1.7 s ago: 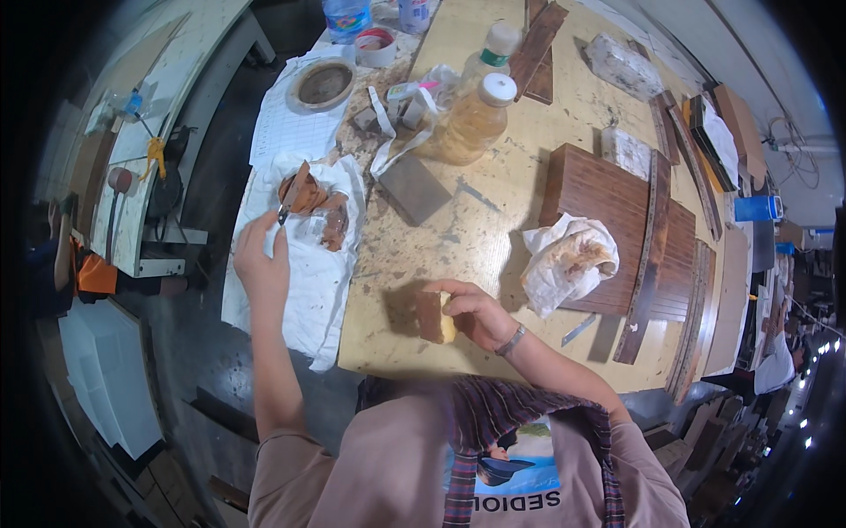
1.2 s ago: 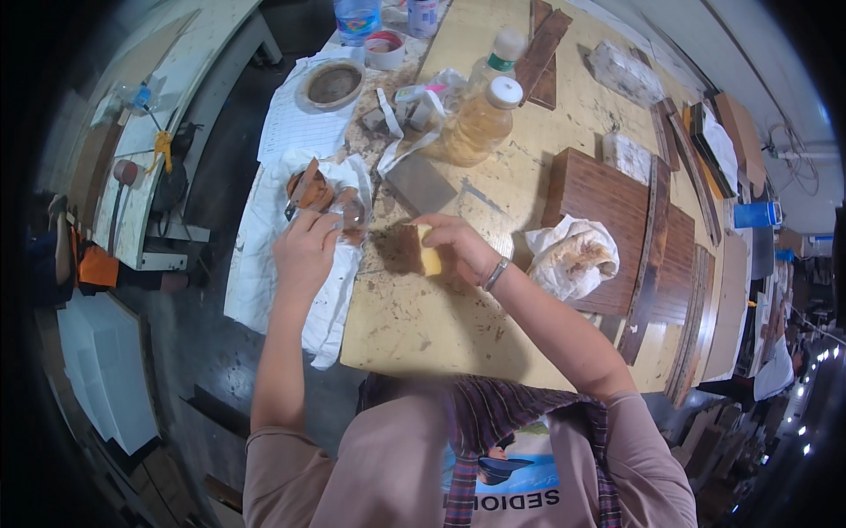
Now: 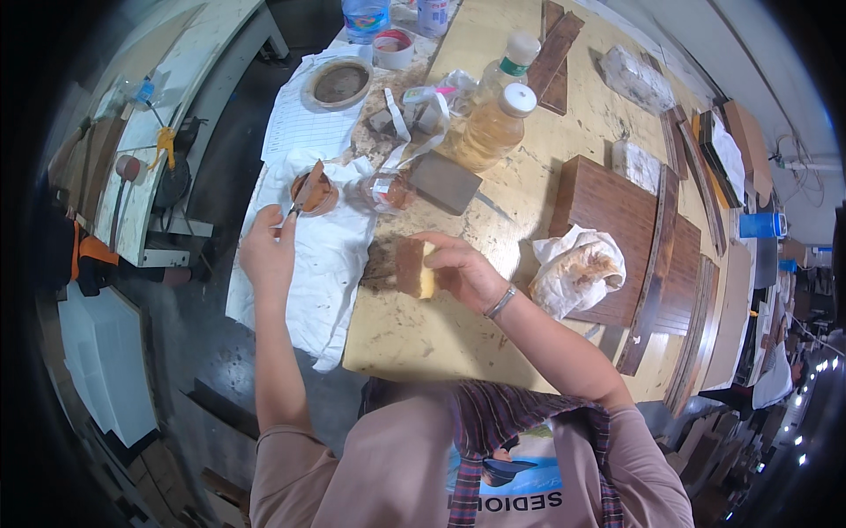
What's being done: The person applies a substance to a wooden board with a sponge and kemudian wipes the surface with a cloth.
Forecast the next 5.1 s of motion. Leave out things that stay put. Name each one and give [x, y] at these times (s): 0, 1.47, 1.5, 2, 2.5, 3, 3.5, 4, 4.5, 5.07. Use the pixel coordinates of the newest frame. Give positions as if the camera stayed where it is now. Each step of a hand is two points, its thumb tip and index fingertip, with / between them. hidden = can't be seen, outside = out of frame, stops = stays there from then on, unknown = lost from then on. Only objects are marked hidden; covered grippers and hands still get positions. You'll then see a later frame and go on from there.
yellow sponge: [415, 268] [340, 222] [340, 221] [341, 216] [349, 220] [347, 231] [359, 235] [369, 229] [404, 256] [426, 287]
thin metal putty blade: [304, 193] [281, 207] [281, 207] [305, 211] [309, 221] [315, 232] [313, 227] [348, 242] [295, 207] [314, 195]
left hand: [288, 219]/[276, 210] [274, 208]/[275, 213] [274, 210]/[275, 215] [289, 231]/[291, 231] [298, 245]/[297, 249] [304, 248]/[305, 253] [307, 237]/[308, 241] [330, 261]/[331, 264] [286, 226]/[285, 219] [413, 305]/[424, 263]
right hand: [429, 260]/[408, 242] [352, 216]/[338, 217] [351, 214]/[337, 216] [351, 211]/[337, 214] [361, 211]/[348, 214] [360, 218]/[345, 226] [374, 227]/[360, 228] [382, 223]/[366, 223] [423, 253]/[402, 250] [507, 311]/[495, 312]

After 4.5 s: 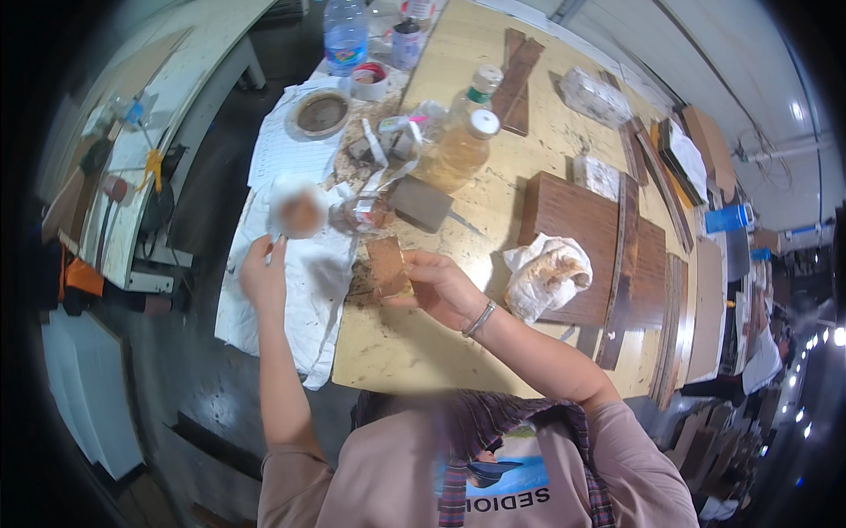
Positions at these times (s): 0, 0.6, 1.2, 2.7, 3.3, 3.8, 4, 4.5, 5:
yellow sponge: [389, 268] [410, 296] [574, 339] [610, 375] [630, 376] [631, 382] [639, 314] [632, 265] [596, 208]
thin metal putty blade: [284, 227] [302, 213] stops
long dark wooden slat: [624, 271] [624, 271] [608, 279] [665, 300] [655, 290] [632, 294] [631, 302] [623, 321] [611, 337]
left hand: [275, 245]/[273, 239] [399, 312]/[406, 274] [577, 346]/[574, 316] [593, 382]/[623, 363] [614, 382]/[642, 365] [615, 388]/[643, 371] [631, 320]/[650, 300] [625, 276]/[639, 251] [595, 220]/[598, 191]
right hand: [406, 265]/[386, 263] [485, 312]/[474, 315] [599, 324]/[599, 323] [671, 315]/[659, 313] [663, 316]/[658, 306] [644, 328]/[635, 314] [641, 341]/[631, 330] [637, 369]/[624, 358] [631, 386]/[619, 382]

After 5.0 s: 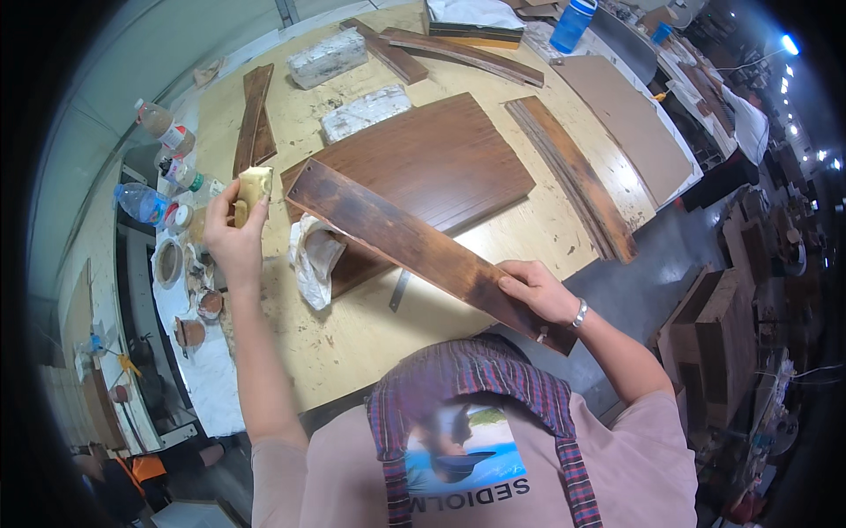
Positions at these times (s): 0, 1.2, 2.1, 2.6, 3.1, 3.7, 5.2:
yellow sponge: [252, 193] [285, 205] [398, 272] [393, 289] [410, 298] [419, 295] [361, 288]
long dark wooden slat: [423, 251] [427, 272] [446, 151] [470, 139] [476, 139] [473, 140] [385, 167]
left hand: [260, 200]/[241, 183] [274, 222]/[273, 181] [395, 290]/[387, 257] [399, 303]/[381, 275] [414, 308]/[401, 283] [422, 311]/[412, 284] [362, 305]/[351, 275]
right hand: [500, 281]/[492, 283] [512, 291]/[510, 290] [462, 163]/[458, 179] [481, 141]/[464, 158] [492, 139]/[473, 154] [491, 139]/[473, 151] [390, 189]/[392, 195]

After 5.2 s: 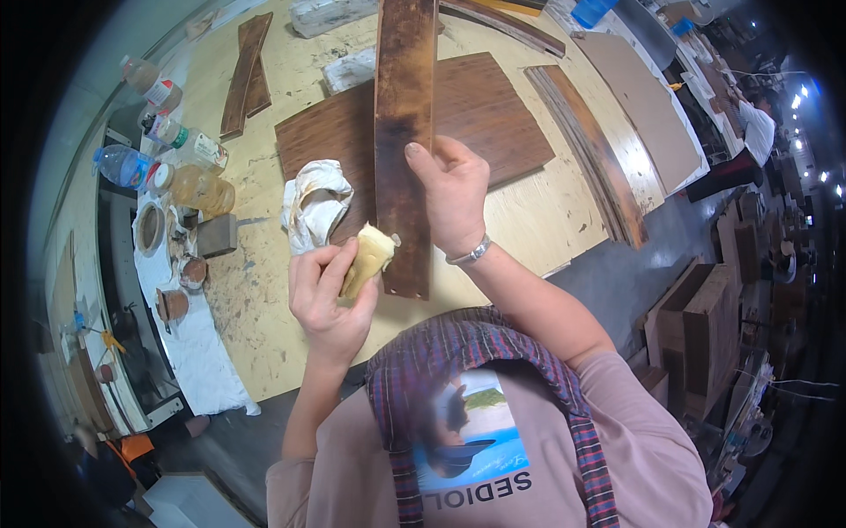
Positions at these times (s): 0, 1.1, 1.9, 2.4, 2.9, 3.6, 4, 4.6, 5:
yellow sponge: [368, 260] [368, 264] [373, 272] [365, 268] [353, 265] [400, 265] [402, 282] [392, 272] [394, 262]
long dark wooden slat: [404, 121] [411, 126] [413, 130] [418, 132] [424, 133] [414, 131] [416, 133] [432, 131] [430, 135]
left hand: [367, 279]/[358, 245] [365, 281]/[358, 246] [369, 289]/[363, 258] [365, 283]/[355, 253] [360, 280]/[342, 249] [391, 280]/[391, 245] [392, 294]/[398, 263] [387, 283]/[386, 254] [386, 274]/[386, 246]
right hand: [409, 147]/[409, 154] [418, 154]/[413, 162] [420, 152]/[418, 163] [425, 152]/[421, 162] [433, 152]/[428, 158] [427, 150]/[421, 160] [429, 153]/[423, 162] [439, 152]/[434, 166] [435, 153]/[432, 169]

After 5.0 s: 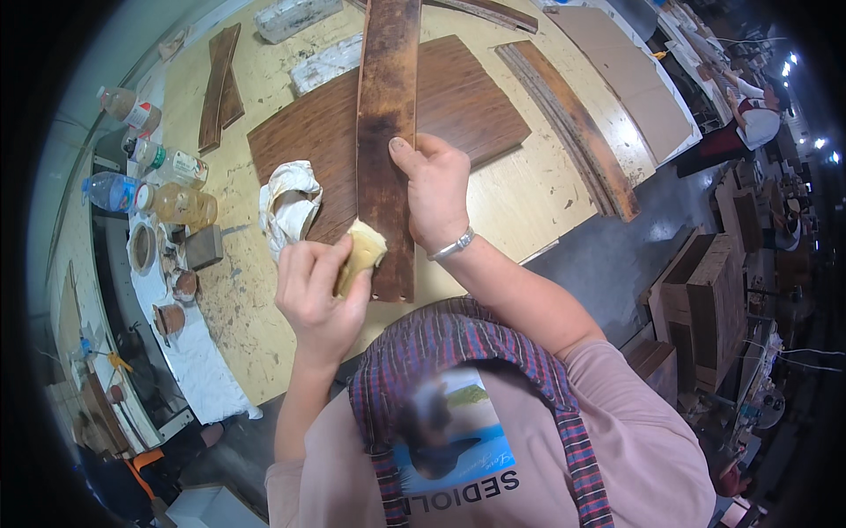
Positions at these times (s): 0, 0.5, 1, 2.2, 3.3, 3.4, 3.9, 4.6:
yellow sponge: [360, 256] [359, 263] [361, 250] [359, 262] [335, 256] [327, 250] [337, 263] [342, 281]
left hand: [355, 268]/[349, 242] [351, 280]/[350, 251] [347, 272]/[355, 241] [342, 281]/[350, 252] [338, 263]/[323, 245] [335, 260]/[318, 242] [338, 269]/[324, 250] [345, 290]/[334, 265]

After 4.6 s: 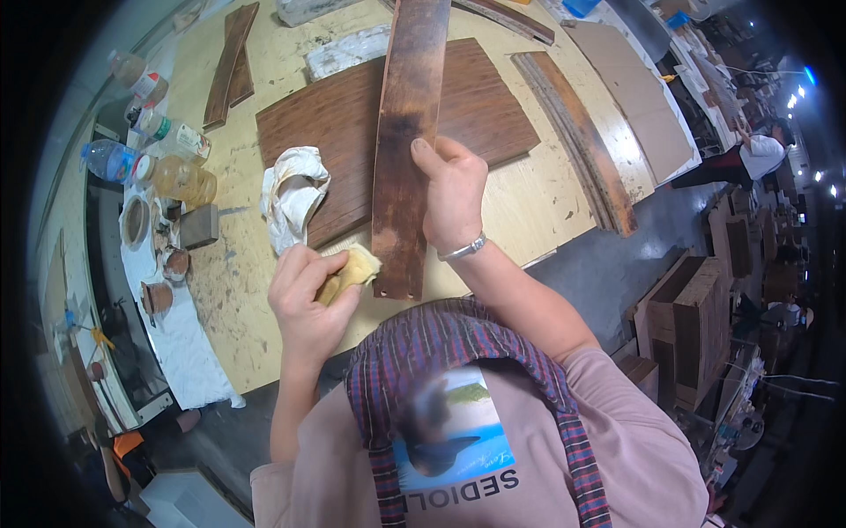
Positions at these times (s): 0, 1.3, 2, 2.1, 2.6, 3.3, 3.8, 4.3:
yellow sponge: [349, 271] hidden [200, 360] stops
long dark wooden slat: [407, 124] [440, 111] [433, 97] [446, 90] [383, 130] [387, 186] [420, 181] [431, 206]
stained white rag: [295, 195] [295, 195] [414, 195] [405, 239] [314, 137] [406, 192] [235, 143] [300, 162]
left hand: [348, 281]/[339, 254] [215, 315]/[200, 312] [383, 239]/[418, 224] [365, 272]/[394, 261] [299, 169]/[315, 147] [400, 221]/[426, 200] [244, 162]/[231, 138] [300, 177]/[294, 157]
right hand: [415, 141]/[408, 146] [450, 129]/[444, 139] [447, 111]/[436, 123] [455, 106]/[445, 121] [412, 139]/[407, 159] [454, 205]/[454, 218] [481, 219]/[491, 227] [474, 229]/[492, 240]

